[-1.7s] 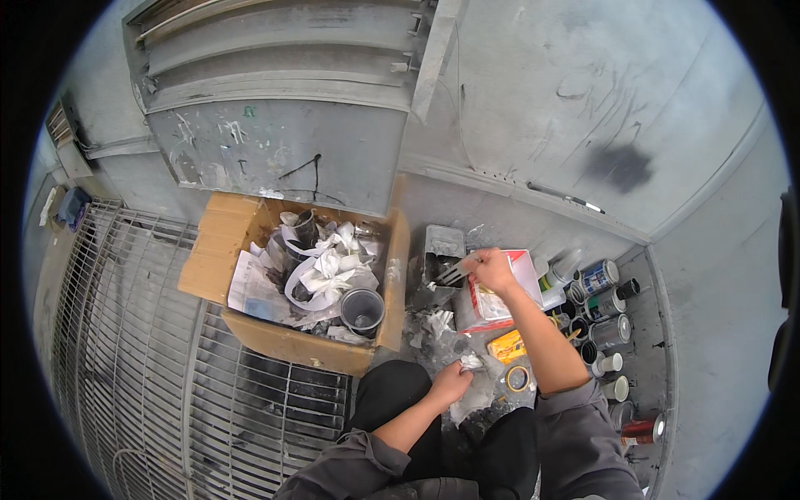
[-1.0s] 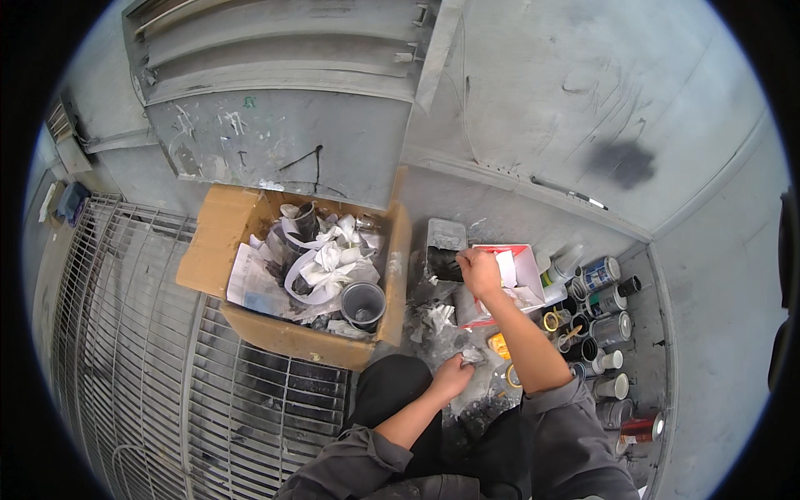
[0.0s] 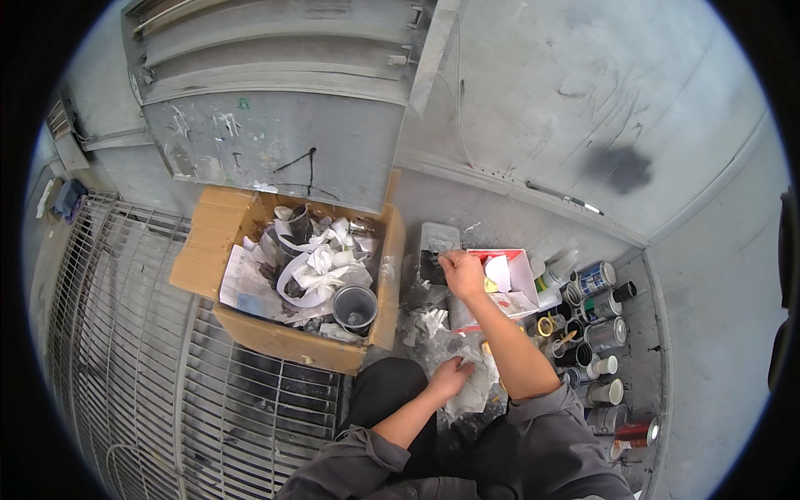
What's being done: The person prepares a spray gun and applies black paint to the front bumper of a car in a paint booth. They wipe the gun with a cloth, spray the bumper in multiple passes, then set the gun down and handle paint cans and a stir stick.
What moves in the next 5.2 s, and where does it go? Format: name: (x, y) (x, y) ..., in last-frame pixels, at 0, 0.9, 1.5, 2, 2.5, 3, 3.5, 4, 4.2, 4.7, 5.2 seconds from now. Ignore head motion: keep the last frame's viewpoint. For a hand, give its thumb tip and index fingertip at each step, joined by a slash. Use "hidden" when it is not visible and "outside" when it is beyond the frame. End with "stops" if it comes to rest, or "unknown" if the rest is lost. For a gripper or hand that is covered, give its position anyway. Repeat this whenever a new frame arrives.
slotted metal stir stick: (438, 259) (496, 326) (476, 322) (477, 305) (477, 347) (468, 368) (475, 386) (530, 414) (538, 425) (521, 487) (511, 460)
crumpled white wiping cloth: (469, 379) (463, 357) (466, 356) (482, 353) (471, 314) (453, 292) (464, 282) (438, 325) (440, 314) (433, 328) (433, 328)
left hand: (473, 364)/(469, 366) (452, 341)/(455, 338) (449, 339)/(474, 341) (480, 341)/(494, 343) (476, 304)/(480, 308) (453, 268)/(455, 275) (470, 282)/(449, 290) (441, 322)/(432, 316) (439, 324)/(434, 310) (525, 433)/(525, 444) (502, 438)/(491, 450)
right hand: (443, 259)/(444, 256) (525, 370)/(527, 374) (483, 381)/(472, 394) (481, 379)/(470, 393) (487, 411)/(478, 428) (486, 445)/(478, 463) (502, 457)/(494, 473) (542, 481)/(547, 469) (542, 495)/(552, 482) outside (529, 470)/(531, 466)

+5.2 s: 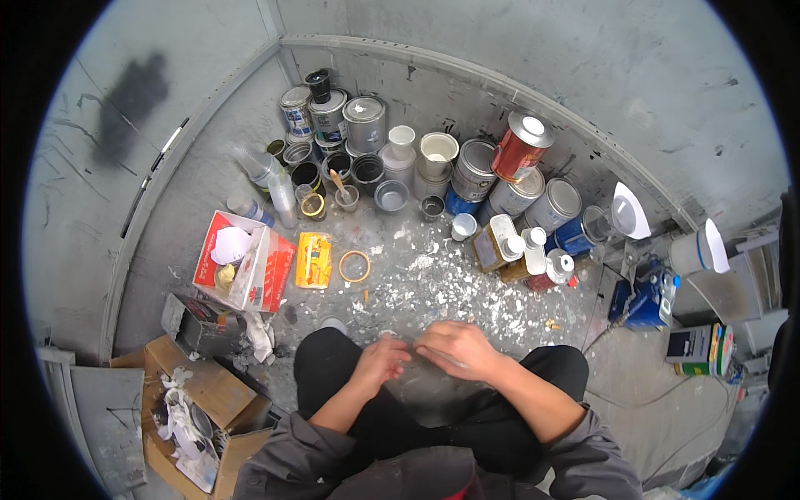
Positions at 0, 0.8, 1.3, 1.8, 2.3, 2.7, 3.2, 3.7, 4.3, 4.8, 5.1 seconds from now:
slotted metal stir stick: (414, 349) (486, 310) (507, 326) (499, 322) (497, 321) (495, 321) (490, 319) (496, 320) (497, 324) (495, 323) (490, 324)
small clear cup with dark paint: (431, 207) (431, 207) (432, 219) (426, 219) (424, 236) (425, 241) (430, 228) (422, 230) (431, 232) (435, 244) (436, 238)
left hand: (390, 335)/(405, 346) (416, 245)/(406, 230) (436, 231)/(426, 217) (432, 234)/(423, 221) (430, 250)/(419, 231) (432, 256)/(420, 234) (438, 251)/(426, 223) (435, 250)/(423, 219) (439, 255)/(431, 225) stops
right hand: (426, 353)/(424, 346) (485, 322)/(490, 323) (495, 334)/(501, 333) (489, 329)/(496, 329) (485, 329)/(492, 329) stops

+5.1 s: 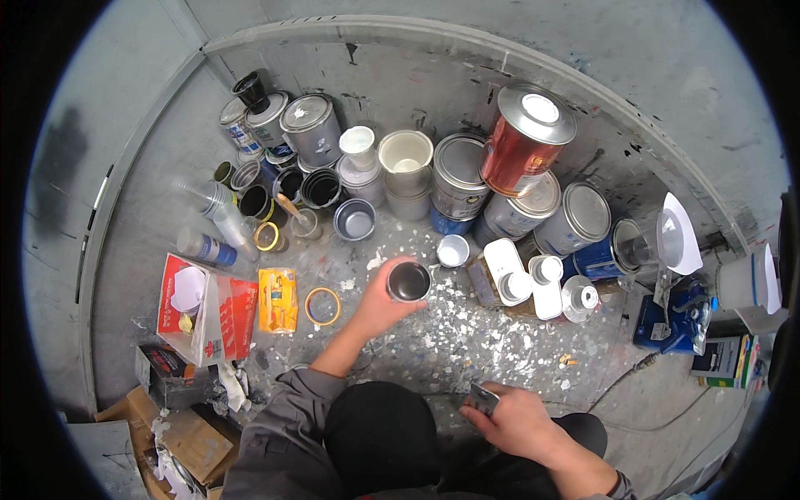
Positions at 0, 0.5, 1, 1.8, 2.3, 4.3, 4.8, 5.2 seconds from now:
slotted metal stir stick: (481, 399) (488, 400) (495, 411) (445, 413) hidden (466, 397) (410, 401) (471, 370)
small clear cup with dark paint: (409, 282) (410, 274) (399, 225) stops
clear cup with white paper strainer: (668, 236) (668, 236) (668, 236) (668, 236) (641, 239) hidden (145, 435) (145, 435)
small cup with pale gray-white residue: (452, 251) (452, 251) (452, 251) (452, 251) (452, 251) (362, 317) (151, 470) (151, 470)
left hand: (423, 305)/(409, 263) (425, 294)/(412, 258) (417, 234)/(397, 213) (628, 270)/(629, 226) (621, 281)/(618, 249) (376, 326)/(356, 294) (214, 476)/(206, 474) (326, 253)/(318, 237)
right hand: (466, 413)/(479, 409) (467, 415)/(477, 409) (472, 423)/(479, 417) (465, 431)/(473, 425) (478, 421)/(490, 414) (453, 406)/(474, 396) (400, 410)/(422, 398) (457, 380)/(475, 378)

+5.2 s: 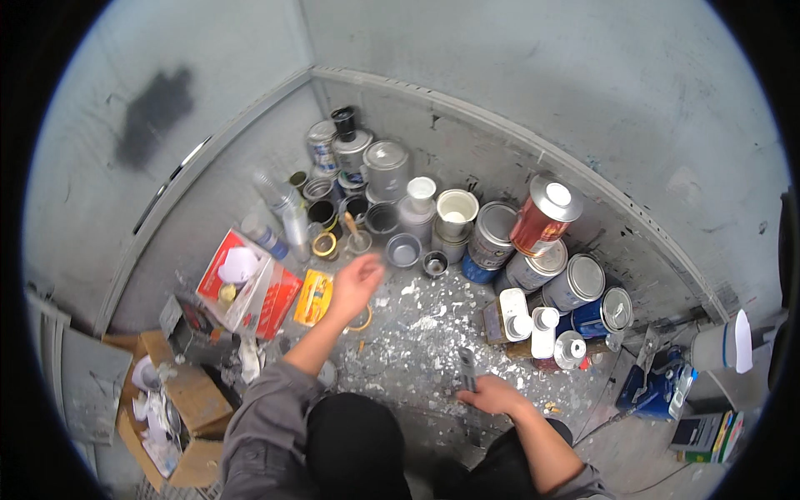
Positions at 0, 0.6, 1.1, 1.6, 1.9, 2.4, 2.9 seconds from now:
slotted metal stir stick: (470, 391) (494, 422) (489, 381) (489, 369) (484, 403) (476, 396) (476, 411)
small cup with white paint: (421, 191) (417, 184) (155, 382) hidden hidden hidden hidden
large cup with cream paint: (456, 211) (456, 211) (456, 211) (456, 211) (460, 212) (423, 196) (424, 184)
left hand: (378, 270)/(374, 256) (426, 199)/(405, 177) (179, 381)/(152, 374) (324, 287)/(321, 269) (467, 233)/(452, 208) (439, 217)/(423, 193) (438, 202)/(419, 184)
right hand: (457, 396)/(472, 400) (482, 420)/(499, 424) (495, 352)/(497, 363) (480, 361)/(481, 371) (467, 396)/(475, 406) (460, 392)/(473, 403) (460, 407)/(467, 412)

